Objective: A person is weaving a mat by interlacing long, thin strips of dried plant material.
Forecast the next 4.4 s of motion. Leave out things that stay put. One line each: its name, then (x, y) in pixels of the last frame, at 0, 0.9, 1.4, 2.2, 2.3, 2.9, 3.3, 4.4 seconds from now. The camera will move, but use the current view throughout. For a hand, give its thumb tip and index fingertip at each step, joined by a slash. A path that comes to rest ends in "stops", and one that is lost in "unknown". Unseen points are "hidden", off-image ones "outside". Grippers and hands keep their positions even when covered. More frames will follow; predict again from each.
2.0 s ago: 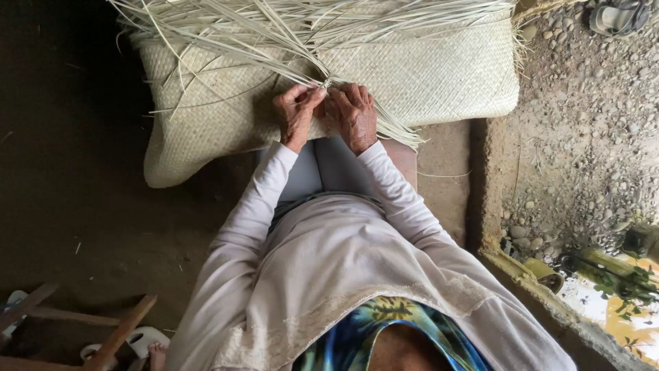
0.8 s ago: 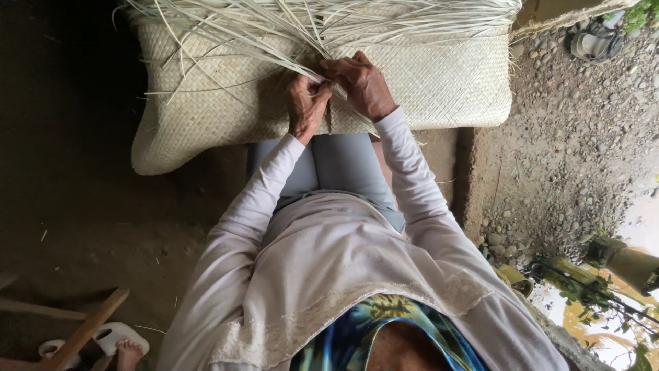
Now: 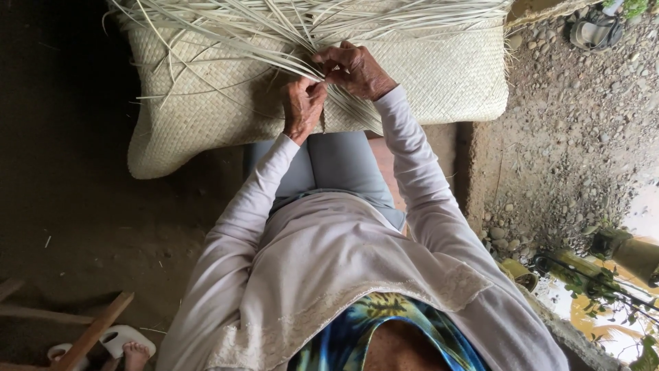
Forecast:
bunch of dried palm strips: (280, 52) (285, 49) (280, 49) (287, 48) (289, 47) (293, 50) stops
left hand: (320, 85)/(313, 96) (328, 83)/(327, 83) (329, 83)/(326, 93) (327, 82)/(328, 85) (326, 82)/(327, 87) (327, 83)/(326, 91) stops
right hand: (326, 76)/(313, 57) (330, 74)/(325, 58) (325, 68)/(318, 65) (326, 100)/(331, 96) (333, 97)/(337, 97) (342, 99)/(341, 99) (340, 97)/(346, 98) (340, 107)/(339, 103)

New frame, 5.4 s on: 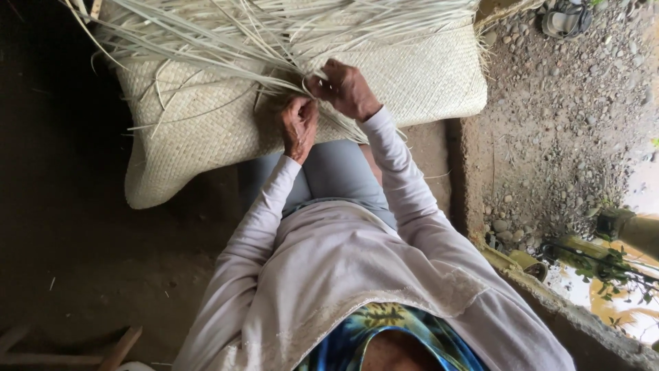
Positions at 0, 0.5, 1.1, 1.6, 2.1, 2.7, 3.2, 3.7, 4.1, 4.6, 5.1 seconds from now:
left hand: (312, 104)/(313, 106) (313, 105)/(313, 106) (316, 101)/(316, 102) (314, 101)/(315, 101) (314, 106)/(311, 109) (323, 103)/(320, 105) (317, 102)/(315, 107) (314, 101)/(314, 107) (312, 103)/(313, 108) (314, 100)/(311, 108) (307, 110)/(302, 117)
right hand: (309, 80)/(329, 89) (315, 93)/(321, 98) (301, 90)/(295, 87) (297, 86)/(312, 89) (307, 104)/(318, 95) (311, 108)/(311, 106) (324, 112)/(332, 111) (325, 111)/(340, 115) (326, 111)/(330, 110) (324, 100)/(332, 103) (301, 94)/(308, 94)

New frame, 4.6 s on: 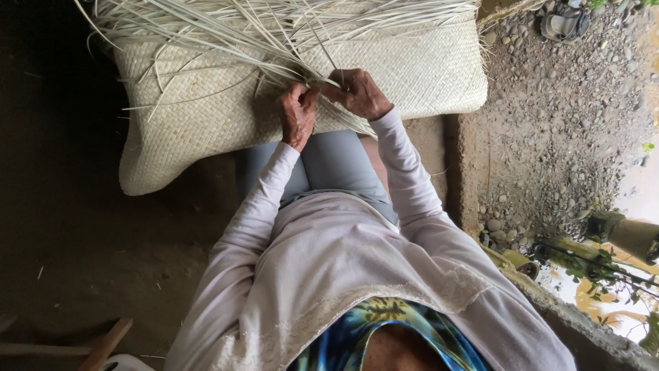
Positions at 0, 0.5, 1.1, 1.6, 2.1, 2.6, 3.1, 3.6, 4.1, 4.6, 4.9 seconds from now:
left hand: (315, 88)/(312, 96) (308, 98)/(303, 104) (311, 94)/(310, 97) (314, 90)/(307, 102) (312, 90)/(300, 105) (316, 87)/(313, 94) (314, 89)/(311, 95) (319, 84)/(310, 99) (321, 83)/(310, 100) (310, 86)/(307, 99) (310, 86)/(312, 77)
right hand: (325, 88)/(333, 92) (303, 79)/(310, 80) (311, 72)/(318, 79) (313, 89)/(330, 87) (324, 97)/(327, 97) (336, 100)/(350, 105) (322, 105)/(337, 104) (317, 78)/(322, 88) (321, 107)/(312, 106) (486, 50)/(511, 42) (316, 119)/(320, 100)

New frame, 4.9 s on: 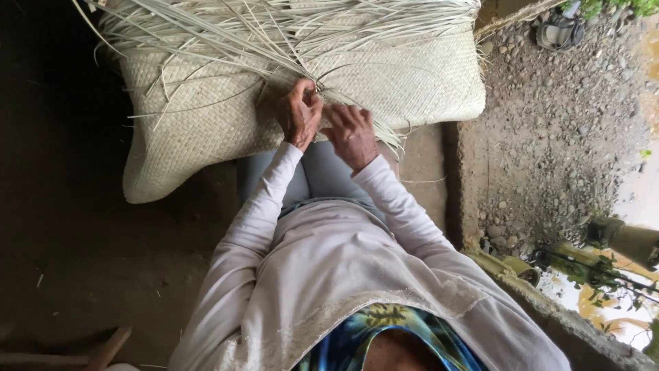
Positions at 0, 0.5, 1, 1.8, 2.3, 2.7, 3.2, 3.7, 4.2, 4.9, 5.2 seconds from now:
bunch of dried palm strips: (278, 58) (283, 55) (284, 53) (282, 57) (284, 61) (281, 60) (286, 65) (296, 67) (292, 67) (292, 75) (296, 68)
left hand: (314, 97)/(316, 88) outside (283, 92)/(276, 91) (317, 96)/(316, 96) (321, 99)/(318, 98) (320, 100)/(317, 98) (313, 99)/(307, 95) (313, 93)/(307, 95) (323, 101)/(323, 100) (316, 110)/(306, 111) (319, 102)/(306, 116)
right hand: (320, 128)/(324, 110) (332, 120)/(322, 114) (334, 113)/(323, 105) (328, 117)/(329, 109) (327, 111)/(328, 104) (335, 97)/(333, 95) (285, 139)/(277, 135) (322, 129)/(301, 129) (333, 99)/(332, 94) (330, 105)/(329, 107) (341, 101)/(344, 78)

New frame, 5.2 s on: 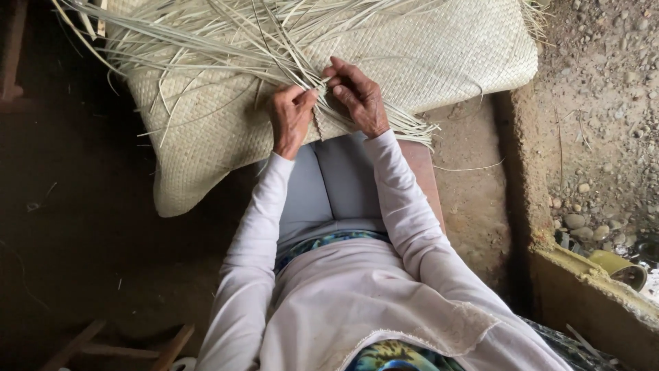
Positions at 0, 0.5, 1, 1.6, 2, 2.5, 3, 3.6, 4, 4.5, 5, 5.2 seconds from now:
bunch of dried palm strips: (278, 58) (279, 61) (277, 62) (276, 71) (267, 68) (268, 69) (271, 71) (276, 71) (277, 73) (281, 71) (274, 72) (272, 72)
left hand: (313, 92)/(300, 110) (313, 92)/(311, 102) (311, 93)/(312, 96) (306, 103)/(310, 105) (306, 107)/(307, 115) (312, 104)/(317, 107) (312, 104)/(317, 103) (314, 103)/(320, 103) (317, 103)/(320, 103) (318, 103)/(321, 104) (320, 103)/(321, 105) (314, 103)/(316, 113)
right hand: (334, 87)/(333, 59) (331, 86)/(328, 63) (321, 88)/(324, 67) (321, 87)/(321, 72) (298, 98)/(293, 89) (308, 108)/(311, 106) (309, 119)/(311, 115) (326, 114)/(324, 113) (327, 114)/(325, 111) (323, 114)/(327, 111) (307, 100)/(311, 110) (319, 95)/(324, 90)

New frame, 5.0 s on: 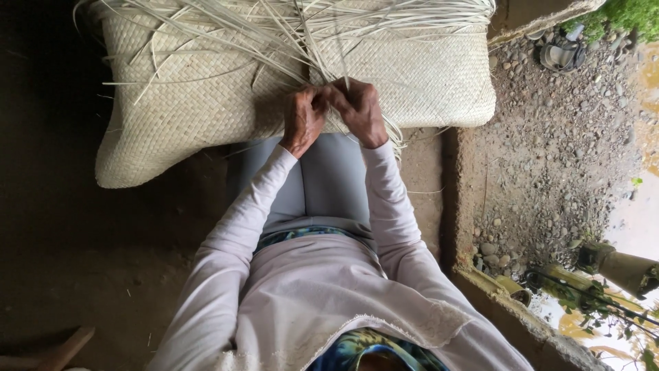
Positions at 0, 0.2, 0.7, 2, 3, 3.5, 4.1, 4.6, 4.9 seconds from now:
bunch of dried palm strips: (292, 54) (291, 53) (292, 54) (292, 52) (295, 53) (295, 58) (298, 55) (283, 47) (273, 52)
left hand: (326, 96)/(327, 98) (321, 95)/(322, 104) (324, 92)/(325, 97) (328, 87)/(315, 104) (324, 88)/(321, 95) (324, 93)/(321, 95) (323, 90)/(321, 94) (296, 32)/(302, 41) outside
right hand: (324, 88)/(323, 99) (336, 86)/(342, 82) (328, 108)/(331, 105) (334, 77)/(326, 88) (330, 103)/(336, 98) (430, 105)/(426, 97) (401, 96)/(442, 70) (332, 126)/(325, 112) (332, 126)/(326, 113)

